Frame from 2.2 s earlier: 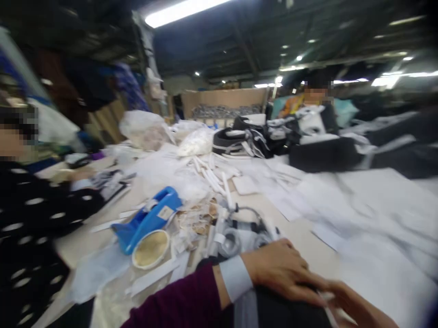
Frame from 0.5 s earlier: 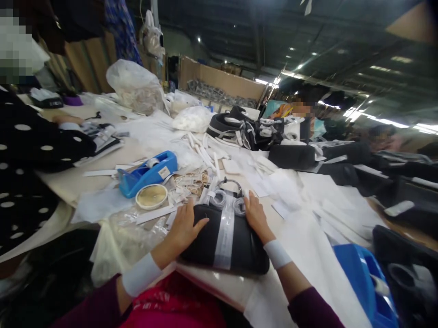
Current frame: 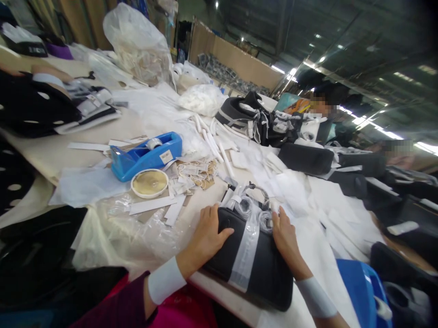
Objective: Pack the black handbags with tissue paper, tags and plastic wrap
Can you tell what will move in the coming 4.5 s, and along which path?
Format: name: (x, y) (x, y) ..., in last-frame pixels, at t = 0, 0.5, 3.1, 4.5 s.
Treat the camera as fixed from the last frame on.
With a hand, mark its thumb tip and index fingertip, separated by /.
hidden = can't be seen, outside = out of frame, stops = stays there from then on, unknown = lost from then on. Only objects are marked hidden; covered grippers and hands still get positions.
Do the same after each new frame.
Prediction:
black handbag with plastic band: (248, 248) (232, 239) (248, 235) (228, 237)
white foam strip: hidden hidden (319, 162) (170, 229)
left hand: (228, 228)/(219, 207) (197, 233)/(200, 210) (304, 148)/(300, 136) (179, 193)/(179, 192)
right hand: (276, 217)/(277, 207) (213, 203)/(215, 211) (225, 205)/(228, 206) (223, 200)/(222, 213)

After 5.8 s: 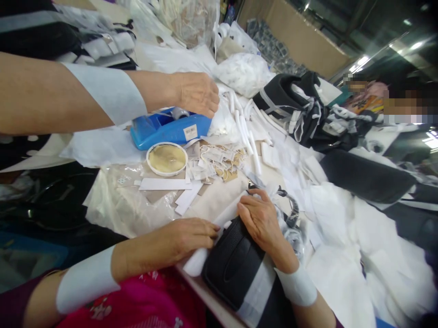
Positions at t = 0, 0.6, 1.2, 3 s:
black handbag with plastic band: (250, 269) (251, 261) (254, 256) (281, 270)
white foam strip: (204, 248) (232, 212) hidden hidden
left hand: (207, 247)/(223, 255) (225, 225)/(223, 223) (223, 255)/(227, 235) (255, 239)/(249, 223)
right hand: (240, 204)/(239, 218) (250, 232)/(232, 215) (231, 215)/(238, 220) (353, 321)/(321, 309)

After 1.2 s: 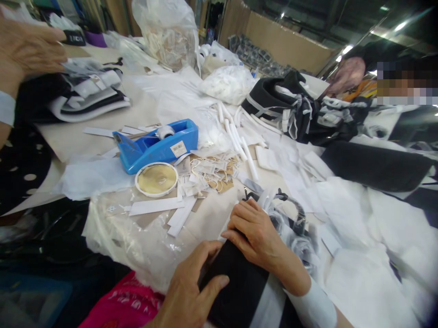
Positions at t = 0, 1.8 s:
black handbag with plastic band: (253, 278) (287, 292)
left hand: (221, 280)/(223, 255) (253, 257)/(246, 237)
right hand: (223, 233)/(232, 237) outside

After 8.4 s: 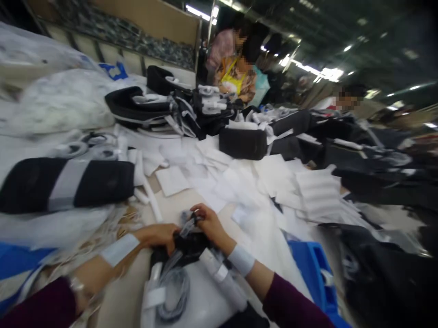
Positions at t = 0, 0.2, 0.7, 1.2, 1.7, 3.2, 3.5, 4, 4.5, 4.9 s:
black handbag with wrapped handles: (198, 292) (194, 303) (189, 282) (188, 281) (183, 285) outside stops
brown hang tag with string: hidden hidden hidden hidden hidden (93, 252) (80, 260) (56, 296) (90, 282) (96, 326)
left hand: (181, 258)/(183, 248) (171, 250)/(175, 238) (185, 221)/(188, 219) (198, 229)/(195, 227) (155, 225)/(152, 221) (92, 232)/(97, 220) (60, 238)/(66, 218) outside/(3, 250) outside/(16, 250) outside/(28, 292)
right hand: (196, 229)/(189, 215) (199, 228)/(195, 213) (200, 234)/(202, 231) (197, 228)/(199, 225) (208, 213)/(206, 217) (161, 257)/(166, 259) (141, 247)/(133, 250) (33, 276)/(49, 268) outside outside/(19, 309)

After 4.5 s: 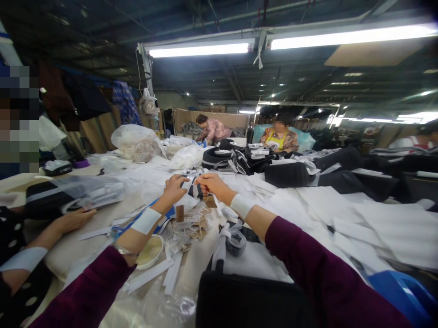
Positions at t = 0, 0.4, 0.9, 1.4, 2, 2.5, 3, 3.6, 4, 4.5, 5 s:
black handbag with wrapped handles: (250, 278) (250, 278) (250, 278) (250, 278) (250, 278) (250, 278) (252, 274) (263, 248) (255, 273) stops
brown hang tag with string: (209, 200) (218, 200) (228, 200) (231, 205) (252, 204) (280, 209) (270, 219) (267, 218) (265, 218) (262, 218) (260, 217)
left hand: (187, 191)/(192, 183) (202, 188)/(208, 179) (235, 203)/(228, 194) (251, 187)/(244, 187) (267, 181)/(264, 173) (250, 178)/(250, 176) (254, 227)/(259, 227) (256, 223)/(255, 226) (256, 216)/(255, 221) (262, 213)/(258, 209) (263, 212)/(258, 206)
right hand: (194, 178)/(198, 183) (207, 173)/(209, 178) (231, 178)/(236, 178) (252, 199)/(248, 180) (249, 209)/(237, 194) (271, 187)/(268, 189) (268, 216)/(271, 215) unknown

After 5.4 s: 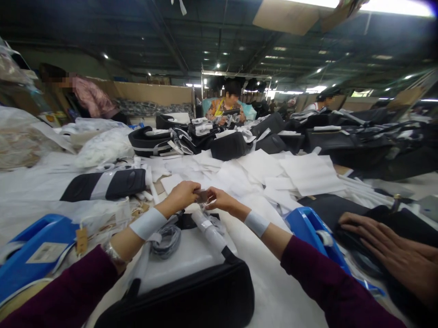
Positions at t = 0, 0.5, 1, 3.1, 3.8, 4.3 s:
black handbag with wrapped handles: (181, 273) (181, 273) (181, 273) (173, 260) stops
brown hang tag with string: (203, 195) (213, 194) hidden hidden hidden hidden
left hand: (197, 197)/(196, 197) (208, 209)/(210, 210) (132, 233)/(138, 221) unknown
right hand: (206, 208)/(205, 199) (209, 197)/(208, 200) (229, 220)/(231, 216) (227, 235)/(222, 225) (216, 222)/(211, 215) (214, 220)/(210, 215)

